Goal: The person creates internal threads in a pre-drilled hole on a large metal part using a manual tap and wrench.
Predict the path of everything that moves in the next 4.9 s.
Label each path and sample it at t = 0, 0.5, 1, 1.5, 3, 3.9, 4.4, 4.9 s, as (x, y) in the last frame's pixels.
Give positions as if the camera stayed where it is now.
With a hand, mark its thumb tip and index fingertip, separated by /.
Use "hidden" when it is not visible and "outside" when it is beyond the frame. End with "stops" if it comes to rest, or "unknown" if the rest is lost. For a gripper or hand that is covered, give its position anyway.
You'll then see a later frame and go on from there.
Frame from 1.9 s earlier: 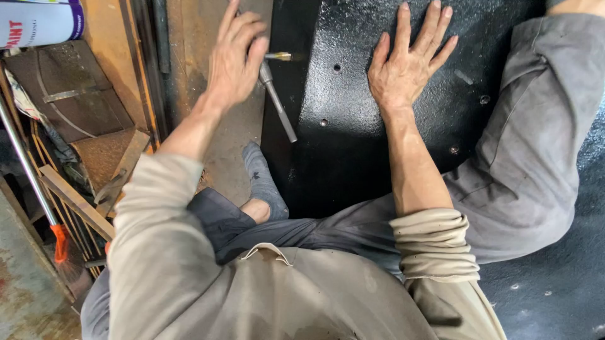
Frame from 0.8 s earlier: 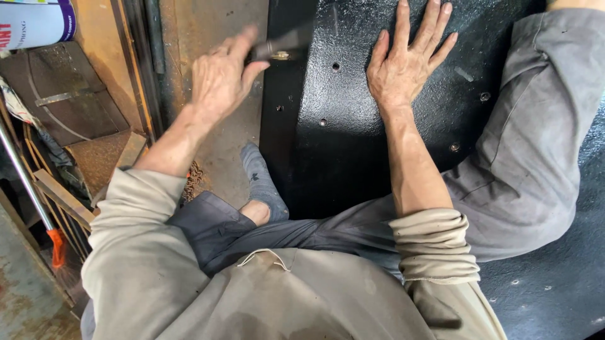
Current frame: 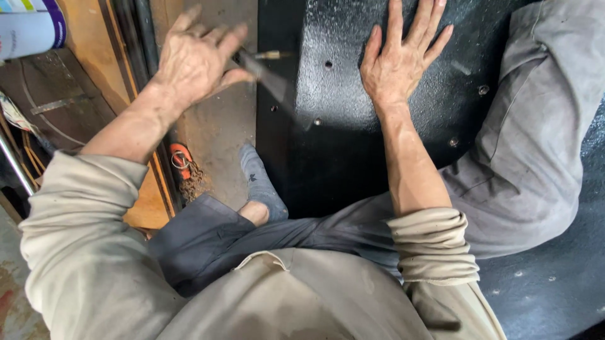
metal tap wrench with threading tap: (244, 59) (242, 50) (248, 64) (248, 68) (255, 116) (241, 110) (256, 115) (237, 113)
left hand: (253, 81)/(243, 24) (233, 63)/(227, 7) (245, 71)/(245, 23) (220, 61)/(269, 35) (254, 118)/(254, 116) (258, 109)/(237, 93) (258, 124)/(260, 104) (198, 85)/(189, 67)
right hand: (380, 32)/outside (379, 32)/outside (380, 31)/outside (381, 33)/outside (328, 62)/(329, 62) (260, 157)/(260, 135) (255, 100)/(275, 93) (271, 151)/(285, 153)

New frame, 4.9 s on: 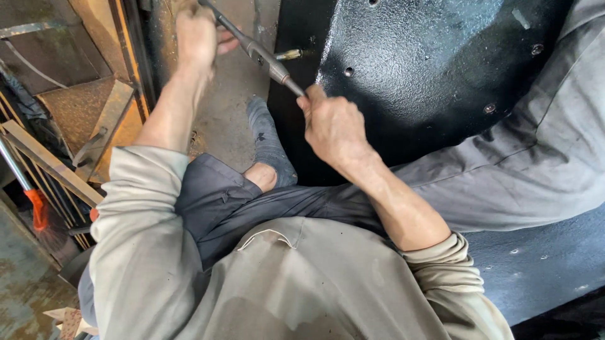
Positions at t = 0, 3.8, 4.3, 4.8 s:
right hand: (301, 100)/(314, 105) (270, 194)/(266, 185) (282, 42)/(292, 15) (267, 190)/(259, 171)

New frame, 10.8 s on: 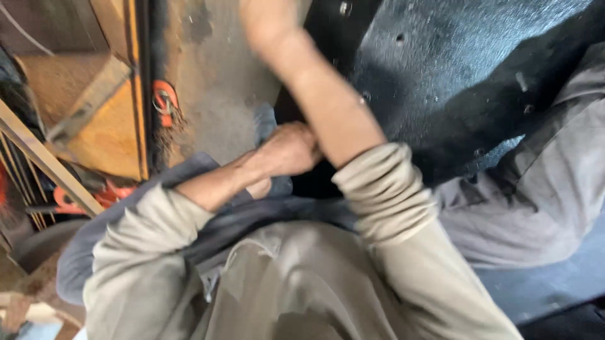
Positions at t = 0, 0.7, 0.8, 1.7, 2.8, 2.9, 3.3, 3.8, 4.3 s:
metal tap wrench with threading tap: hidden (295, 64) (288, 73) (287, 78) (292, 62) (292, 73) (296, 74) (292, 73) (299, 70)
left hand: (307, 148)/(302, 147) (269, 104)/(263, 94) (283, 129)/(271, 118) (276, 85)/(270, 67) (300, 77)/(271, 72) (296, 66)/(273, 87) (269, 92)/(296, 32) (315, 63)/(282, 73) (304, 91)/(288, 58)

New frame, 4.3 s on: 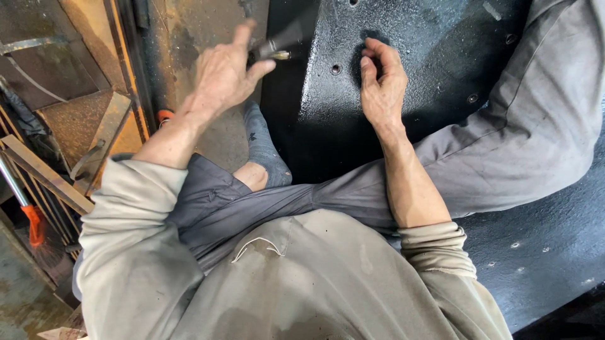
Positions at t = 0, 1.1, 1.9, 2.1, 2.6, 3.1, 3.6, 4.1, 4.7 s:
metal tap wrench with threading tap: (262, 51) (254, 46) (254, 59) (254, 59) (258, 53) (248, 69) (252, 67) (255, 66) (318, 71)
left hand: (271, 69)/(250, 42) (267, 61)/(271, 15) (255, 48)/(210, 21) (242, 70)/(247, 24) (271, 62)/(276, 47) (264, 57)/(267, 57) (244, 51)/(224, 25) (264, 62)/(256, 49) (314, 77)/(312, 63)
right hand: (368, 60)/(370, 40) (334, 71)/(333, 55) (339, 66)/(336, 54) (338, 67)/(335, 54) (350, 53)/(343, 48) (351, 50)/(344, 45) (283, 125)/(281, 102) (317, 41)/(319, 25) (440, 29)/(435, 27)

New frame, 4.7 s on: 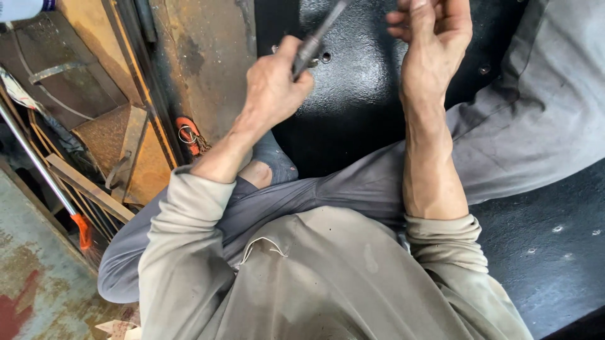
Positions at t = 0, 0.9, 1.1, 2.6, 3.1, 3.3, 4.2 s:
metal tap wrench with threading tap: (301, 61) (285, 32) hidden (354, 220) (362, 158) (385, 152) (256, 210)
left hand: (298, 68)/(293, 54) (287, 45)/(295, 29) unknown

